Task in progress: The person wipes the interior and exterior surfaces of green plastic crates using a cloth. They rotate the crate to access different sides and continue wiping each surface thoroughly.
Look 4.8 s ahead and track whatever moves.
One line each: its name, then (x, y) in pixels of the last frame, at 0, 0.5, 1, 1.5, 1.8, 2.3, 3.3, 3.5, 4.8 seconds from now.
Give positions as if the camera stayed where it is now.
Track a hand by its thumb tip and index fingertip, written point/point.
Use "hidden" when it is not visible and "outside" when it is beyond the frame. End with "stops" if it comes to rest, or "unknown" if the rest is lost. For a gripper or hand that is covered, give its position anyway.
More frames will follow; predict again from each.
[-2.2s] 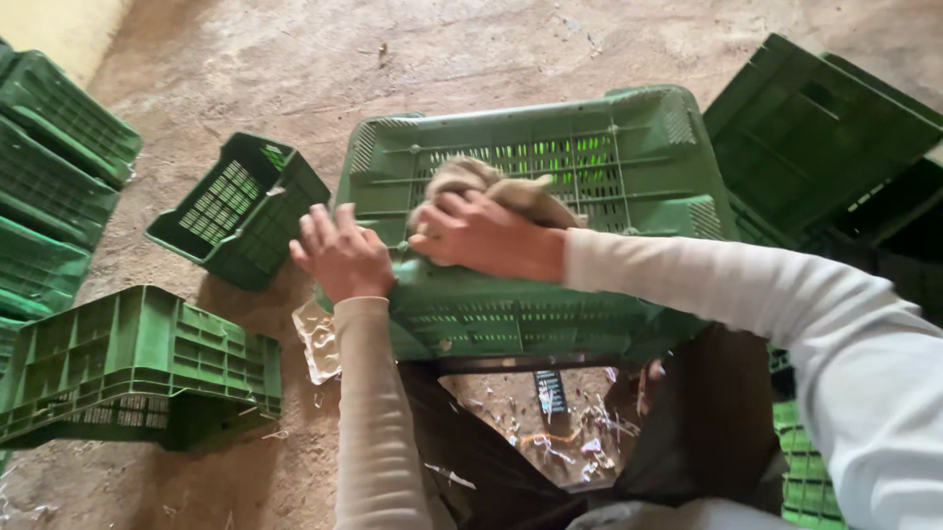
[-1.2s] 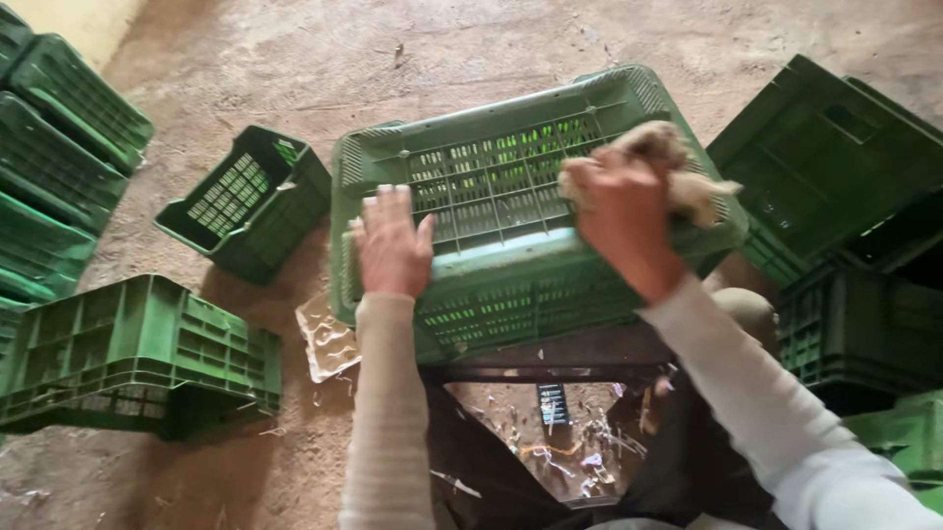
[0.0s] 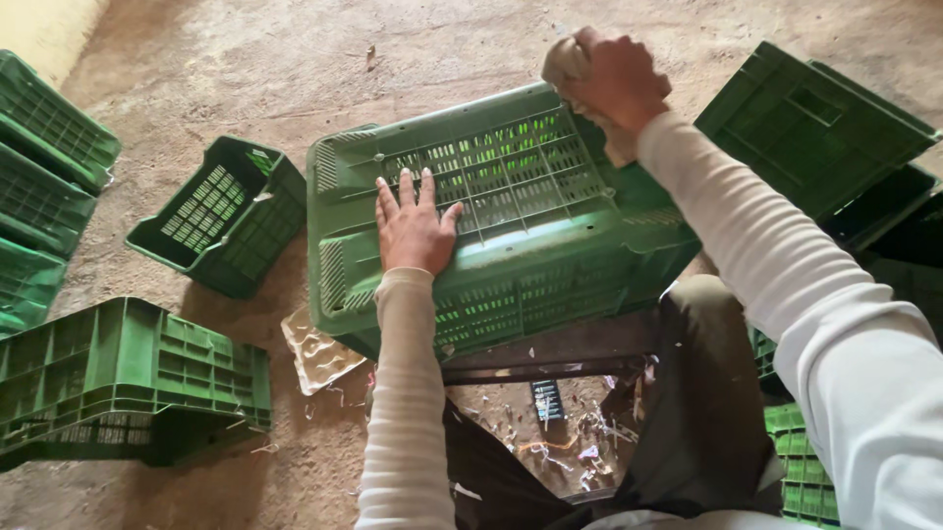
beige wiping cloth: (586, 88) (526, 171) (632, 90) (547, 125) (536, 153) (596, 97) (497, 189) (477, 215) (444, 223)
left hand: (457, 205)/(424, 169) (443, 203)/(425, 171) (448, 200)/(423, 165) (446, 203)/(427, 164) (444, 200)/(424, 164) (446, 201)/(426, 168) (427, 184)/(424, 168) (407, 178)/(419, 165) (315, 204)/(326, 178)
right hand: (572, 90)/(575, 56) (499, 178)/(477, 155) (617, 98)/(625, 52) (496, 143)/(478, 121) (529, 182)/(498, 154) (581, 59)/(590, 45) (485, 197)/(475, 165) (460, 223)/(442, 197) (459, 246)/(403, 247)

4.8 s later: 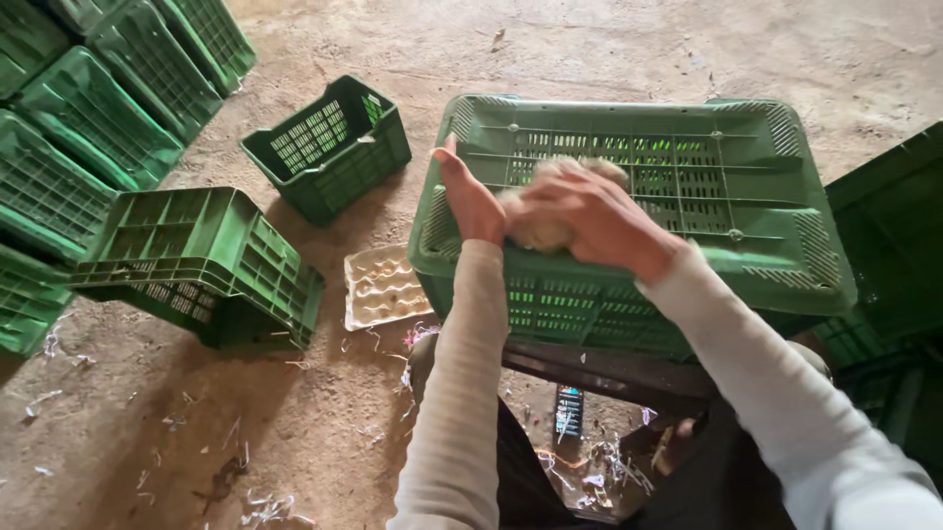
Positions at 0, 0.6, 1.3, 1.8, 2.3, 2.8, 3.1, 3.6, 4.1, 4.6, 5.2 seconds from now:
green plastic crate: (622, 224) (606, 222) (624, 221) (611, 223) (630, 206) (639, 208) (623, 220) (620, 220) (612, 210) stops
beige wiping cloth: (557, 203) (787, 241) (769, 303) (862, 375) (792, 354) (755, 400) (741, 406) outside (835, 225) (825, 158) (834, 172)
left hand: (439, 150)/(449, 131) (437, 145)/(464, 130) (460, 142)/(498, 147) (447, 103)/(422, 115) (439, 66)/(427, 98) (404, 141)/(435, 147) (408, 205)/(401, 201) (387, 253)/(375, 229) (720, 212)/(693, 158) (685, 191)/(678, 165) (669, 195)/(670, 163)
right hand: (561, 230)/(513, 214) (727, 271)/(702, 239) (730, 366)/(723, 357) (877, 367)/(908, 356) (866, 353)/(850, 318) (788, 381)/(812, 357) (750, 382)/(794, 366) outside (809, 242)/(819, 198) (799, 184)/(807, 146) (805, 182)/(811, 152)

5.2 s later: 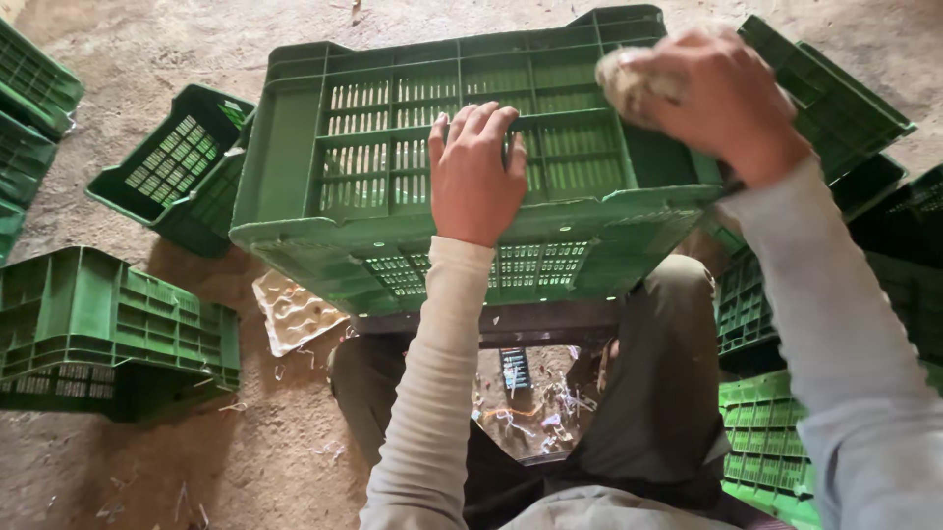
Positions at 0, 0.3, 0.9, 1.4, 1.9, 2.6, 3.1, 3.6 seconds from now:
beige wiping cloth: (656, 82) (645, 63) (663, 133) (577, 58) (650, 132) (553, 58) (618, 168) (530, 73)
left hand: (516, 139)/(509, 108) (512, 135)/(503, 112) (508, 134)/(497, 116) (513, 138)/(501, 114) (505, 137)/(500, 117) (509, 145)/(498, 121) (455, 107)/(436, 89) (449, 111)/(439, 90)
right hand: (635, 98)/(634, 69) (627, 86)/(625, 55) (637, 160)/(633, 117) (545, 70)/(534, 49) (552, 165)/(538, 145) (518, 65)/(508, 44) (521, 204)/(505, 179) (494, 87)/(488, 56)

